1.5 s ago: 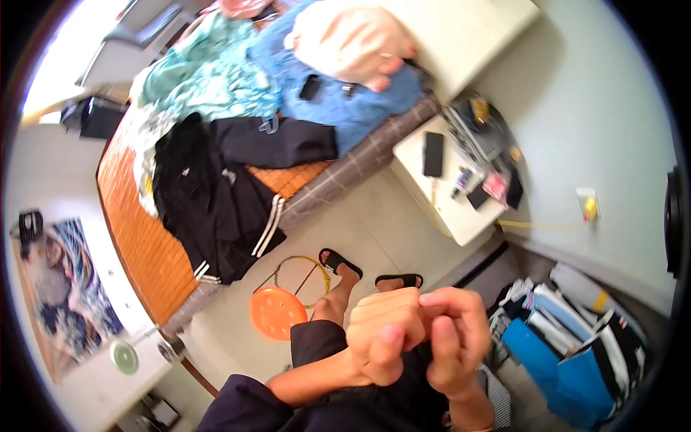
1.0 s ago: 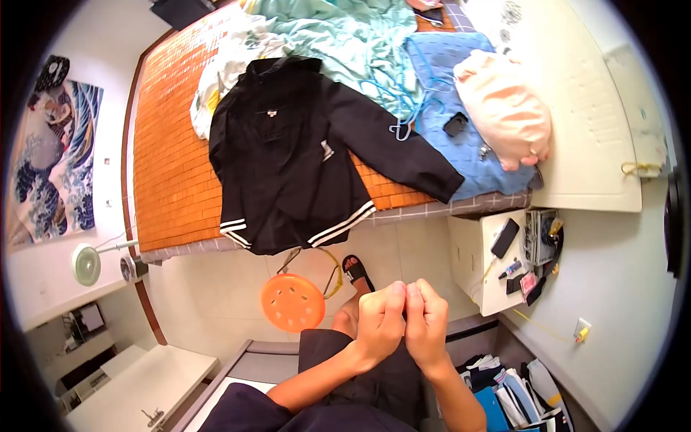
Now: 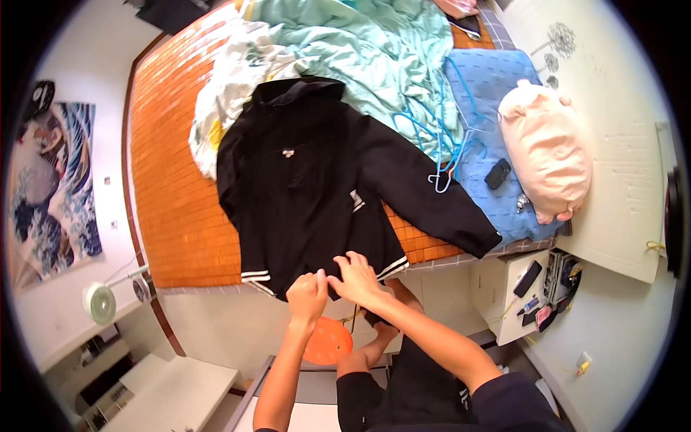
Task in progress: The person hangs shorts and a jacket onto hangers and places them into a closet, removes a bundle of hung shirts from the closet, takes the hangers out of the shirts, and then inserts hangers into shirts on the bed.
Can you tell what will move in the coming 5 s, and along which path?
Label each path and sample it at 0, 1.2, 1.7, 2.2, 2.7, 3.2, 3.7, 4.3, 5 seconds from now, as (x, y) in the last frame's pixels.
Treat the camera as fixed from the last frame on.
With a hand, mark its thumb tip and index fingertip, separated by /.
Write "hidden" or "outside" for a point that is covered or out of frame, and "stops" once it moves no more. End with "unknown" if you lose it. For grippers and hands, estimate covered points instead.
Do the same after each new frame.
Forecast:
black shorts with white-striped hems: (308, 221) (308, 221) (306, 227) (305, 236) stops
pale gray-blue hanger: (453, 160) (453, 160) (453, 160) (453, 160) (453, 160) (451, 162) (341, 206) (286, 256) (313, 193)
left hand: (322, 271)/(321, 282) (270, 266)/(271, 249) (265, 265)/(267, 249) (251, 283)/(252, 275) (300, 266)/(290, 249) (316, 263)/(309, 246) (252, 231)/(267, 216) (239, 253)/(250, 264) (242, 206)/(245, 201)
right hand: (331, 277)/(338, 258) (330, 255)/(337, 234) (337, 255)/(333, 239) (340, 275)/(340, 263) (419, 193)/(430, 187) (445, 173)/(441, 171) (399, 239)/(393, 237) (342, 249)/(340, 245) (360, 206)/(363, 203)

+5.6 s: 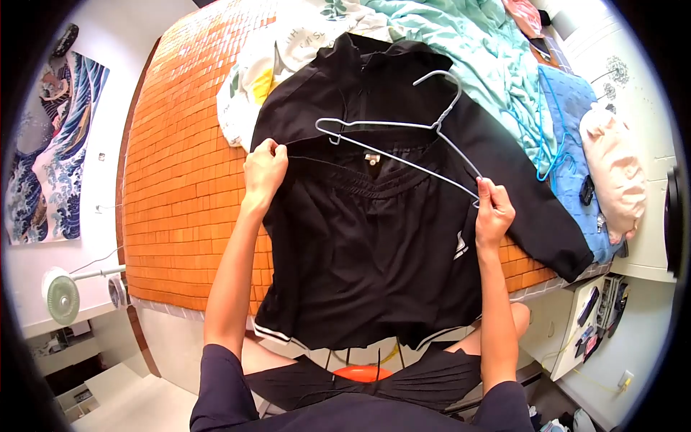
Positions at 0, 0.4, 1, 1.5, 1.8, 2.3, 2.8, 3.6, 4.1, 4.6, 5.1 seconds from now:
black shorts with white-striped hems: (373, 254) (366, 255) (363, 262) (365, 269) (372, 263) (383, 285) (369, 257) (377, 269) (380, 271) (381, 273) (371, 291)
pale gray-blue hanger: (416, 146) (403, 167) (406, 199) (392, 207) (387, 204) (385, 221) (344, 287) (318, 228) (327, 221) (323, 224) (333, 268)
left hand: (280, 145)/(277, 155) (267, 163)/(275, 167) (285, 199)/(297, 188) (284, 200)/(276, 207) (271, 215)/(269, 196) (320, 219)/(303, 166) (313, 272)/(300, 271) (274, 227)/(268, 232) (273, 221)/(266, 236) (275, 226)/(276, 245) (281, 250)/(288, 275)
right hand: (480, 181)/(480, 178) (479, 203)/(478, 202) (477, 228)/(478, 225) (458, 246)/(456, 242) (450, 247)/(445, 242) (448, 252)/(442, 248) (396, 165)/(417, 150) (443, 183)/(430, 172) (442, 173)/(434, 175) (450, 176)/(439, 182) (438, 224)/(447, 219)

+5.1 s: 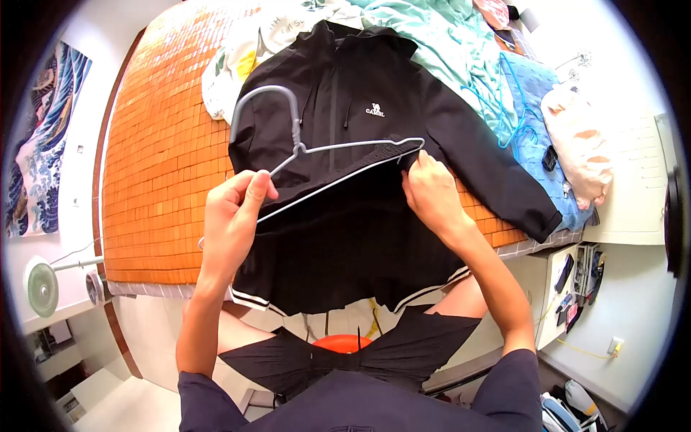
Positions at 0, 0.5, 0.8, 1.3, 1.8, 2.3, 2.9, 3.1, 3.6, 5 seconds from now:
black shorts with white-striped hems: (345, 243) (346, 242) (343, 249) (341, 258) (353, 278) (347, 275) (443, 273) (496, 295) (545, 334) (529, 429)
pale gray-blue hanger: (313, 171) (309, 186) (309, 210) (318, 236) (385, 339) (402, 348) (651, 279) (648, 329) hidden hidden
left hand: (266, 172)/(269, 202) (252, 183)/(258, 217) (240, 210)/(247, 241) (281, 237)/(272, 242) (245, 322)/(228, 318) (250, 261)/(219, 252) (603, 200)/(610, 125) (636, 261)/(648, 207) (653, 323)/(657, 287) unknown
right hand: (405, 174)/(412, 170) (457, 175)/(430, 167) (433, 212)/(424, 194) (420, 230)/(425, 205) (468, 304)/(461, 306) (466, 341)/(447, 342) (594, 350)/(574, 367) (610, 387)/(601, 389) unknown

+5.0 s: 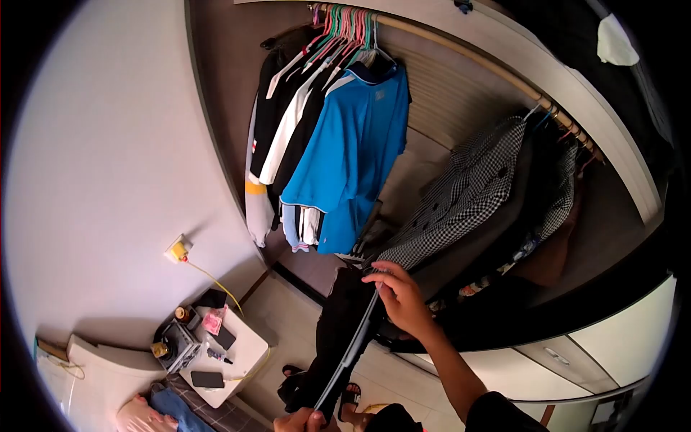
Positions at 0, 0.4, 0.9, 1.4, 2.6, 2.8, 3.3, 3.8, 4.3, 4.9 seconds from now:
black shorts with white-striped hems: (337, 329) (315, 279) (308, 218) (368, 145) (387, 94) (381, 97) (369, 182) (369, 182) (369, 182) hidden
pale gray-blue hanger: (351, 348) (303, 256) (336, 164) (360, 100) (376, 81) (367, 73) (373, 89) (373, 89) hidden hidden
left hand: (318, 413)/(320, 419) (280, 329)/(284, 346) (315, 253)/(314, 243) (330, 175)/(336, 157) (350, 108)/(349, 93) (341, 105)/(336, 86) (344, 192)/(335, 179) (305, 304)/(303, 309) (237, 431)/(250, 428) outside
right hand: (379, 283)/(369, 276) (343, 217)/(335, 211) (367, 134)/(360, 126) (399, 86)/(395, 79) (401, 71)/(401, 67) (393, 67)/(392, 60) (374, 144)/(380, 139) (305, 296)/(306, 302) (243, 424)/(255, 427) outside

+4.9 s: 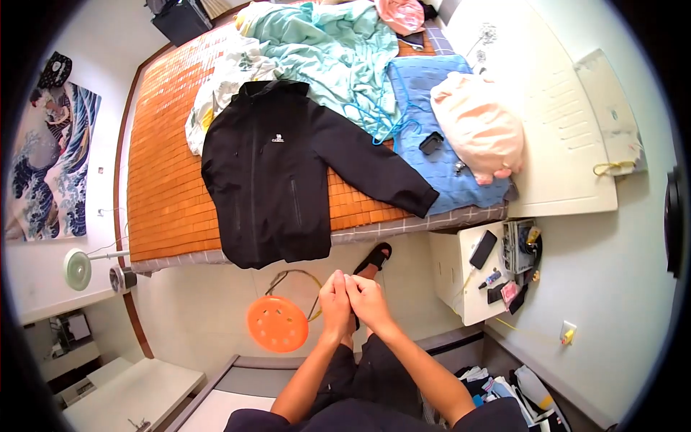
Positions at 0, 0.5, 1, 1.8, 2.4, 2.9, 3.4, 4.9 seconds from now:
black hooded jacket: (265, 173) (265, 173) (265, 173) (265, 173) (266, 180) (252, 182) (269, 172) (283, 175)
left hand: (339, 272)/(348, 286) (325, 251)/(339, 267) (226, 235)/(236, 238) (216, 201)/(212, 202) (220, 201)/(216, 200) (150, 196)/(146, 192) (142, 197)/(148, 188) (152, 230)/(148, 222)
right hand: (347, 276)/(344, 285) (347, 235)/(348, 250) (305, 219)/(309, 218) (296, 214)/(299, 197) stops

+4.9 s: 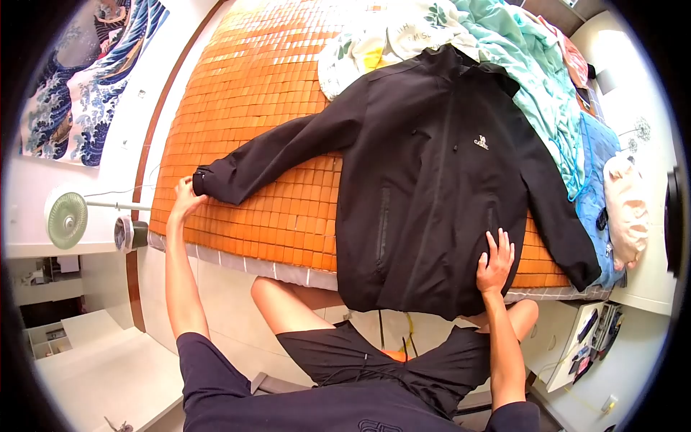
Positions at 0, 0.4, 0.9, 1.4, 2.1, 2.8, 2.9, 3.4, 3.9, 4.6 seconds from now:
black hooded jacket: (434, 184) (440, 182) (440, 182) (436, 192) (429, 197) (418, 214) (417, 191) (413, 182) stops
bright blue hangers: (569, 167) (569, 167) (569, 167) (569, 167) (569, 167) (569, 167) (569, 167) (569, 167) (569, 167) (573, 185)
left hand: (204, 196)/(198, 181) (158, 176)/(166, 168) (175, 177)/(171, 173) (248, 193)/(225, 177) (356, 301)/(387, 292) (308, 317)/(326, 306) (318, 326)/(328, 300) (434, 283)/(451, 261) (433, 269)/(447, 247) (542, 197)/(528, 195)
right hand: (485, 254)/(489, 233) (486, 241)/(492, 223) (305, 166)/(312, 140) (473, 237)/(485, 217) (468, 313)/(491, 288) (490, 338)/(489, 318) (485, 336)/(486, 319) (577, 276)/(578, 278) (581, 224)/(583, 221) (568, 213)/(568, 209)

